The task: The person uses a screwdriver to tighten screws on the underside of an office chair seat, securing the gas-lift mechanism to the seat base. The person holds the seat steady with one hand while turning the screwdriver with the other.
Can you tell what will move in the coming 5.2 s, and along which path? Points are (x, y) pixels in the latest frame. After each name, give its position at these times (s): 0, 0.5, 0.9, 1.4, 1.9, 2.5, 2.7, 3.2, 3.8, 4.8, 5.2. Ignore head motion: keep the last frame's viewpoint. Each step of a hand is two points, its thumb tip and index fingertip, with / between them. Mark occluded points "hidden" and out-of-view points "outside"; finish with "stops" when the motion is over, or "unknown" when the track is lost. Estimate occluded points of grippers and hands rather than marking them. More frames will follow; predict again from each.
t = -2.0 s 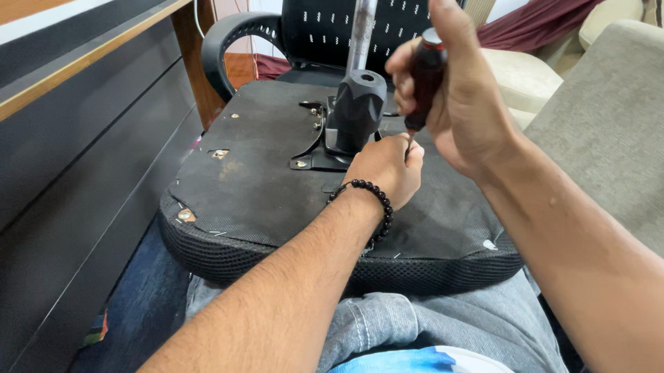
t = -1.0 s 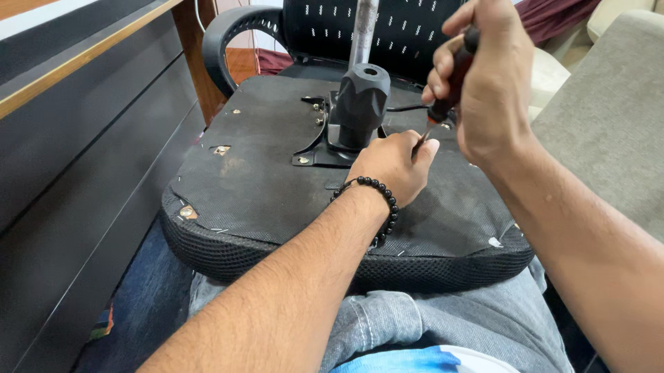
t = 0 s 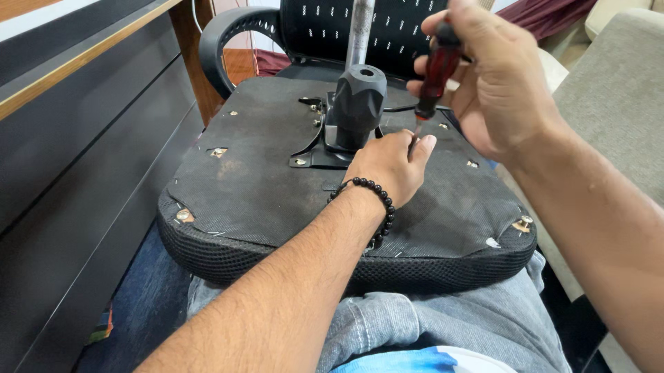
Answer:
red and black screwdriver: (434, 84) (447, 93) (424, 89) (442, 83) (449, 95) (442, 92) (446, 94) (432, 90) (442, 89) (449, 100) (453, 88)
right hand: (466, 2)/(436, 29) (443, 13)/(437, 47) (441, 21)/(436, 27) (472, 9)/(444, 25) (442, 13)/(452, 60) (433, 24)/(438, 39) (453, 10)/(442, 34) (447, 11)/(457, 23) (480, 8)/(440, 46) (460, 17)/(469, 69) (469, 17)/(472, 43)

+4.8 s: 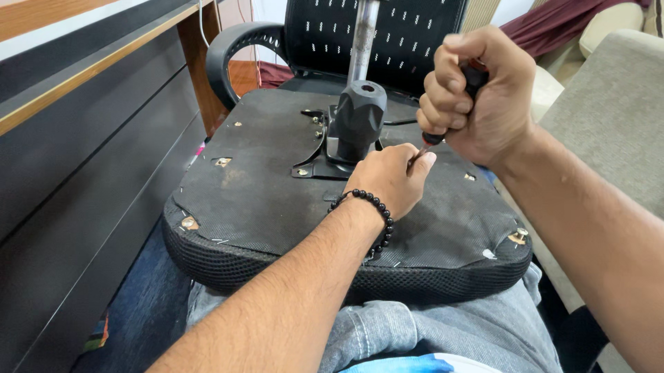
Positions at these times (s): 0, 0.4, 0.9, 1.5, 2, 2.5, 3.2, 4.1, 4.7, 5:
red and black screwdriver: (449, 115) (453, 103) (456, 107) (446, 108) (440, 119) (449, 114) (456, 110) (449, 105) (465, 110) (464, 112)
left hand: (431, 156)/(416, 170) (425, 154)/(416, 158) (426, 156)/(418, 160) (426, 157)/(417, 158) (440, 165)/(420, 175) (438, 157)/(421, 162) (435, 150)/(424, 160) stops
right hand: (459, 37)/(468, 85) (467, 36)/(471, 60) (482, 36)/(472, 73) (464, 15)/(476, 24) (450, 20)/(454, 82) (477, 15)/(484, 90) (480, 13)/(495, 24) (497, 29)/(478, 46) (499, 15)/(512, 68) (492, 20)/(501, 75)

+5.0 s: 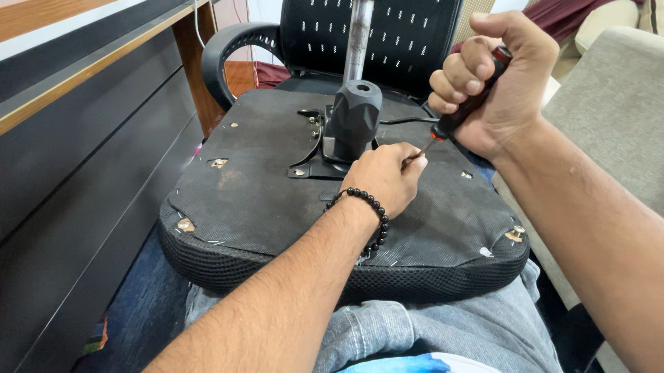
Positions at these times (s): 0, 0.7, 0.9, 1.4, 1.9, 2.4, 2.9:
red and black screwdriver: (459, 111) (454, 111) (448, 105) (444, 104) (438, 111) (445, 106) (453, 109)
right hand: (486, 18)/(495, 74) (481, 15)/(482, 74) (475, 7)/(456, 55) (503, 19)/(450, 58) (484, 30)/(466, 47) (479, 29)/(459, 58) (477, 43)/(471, 81)

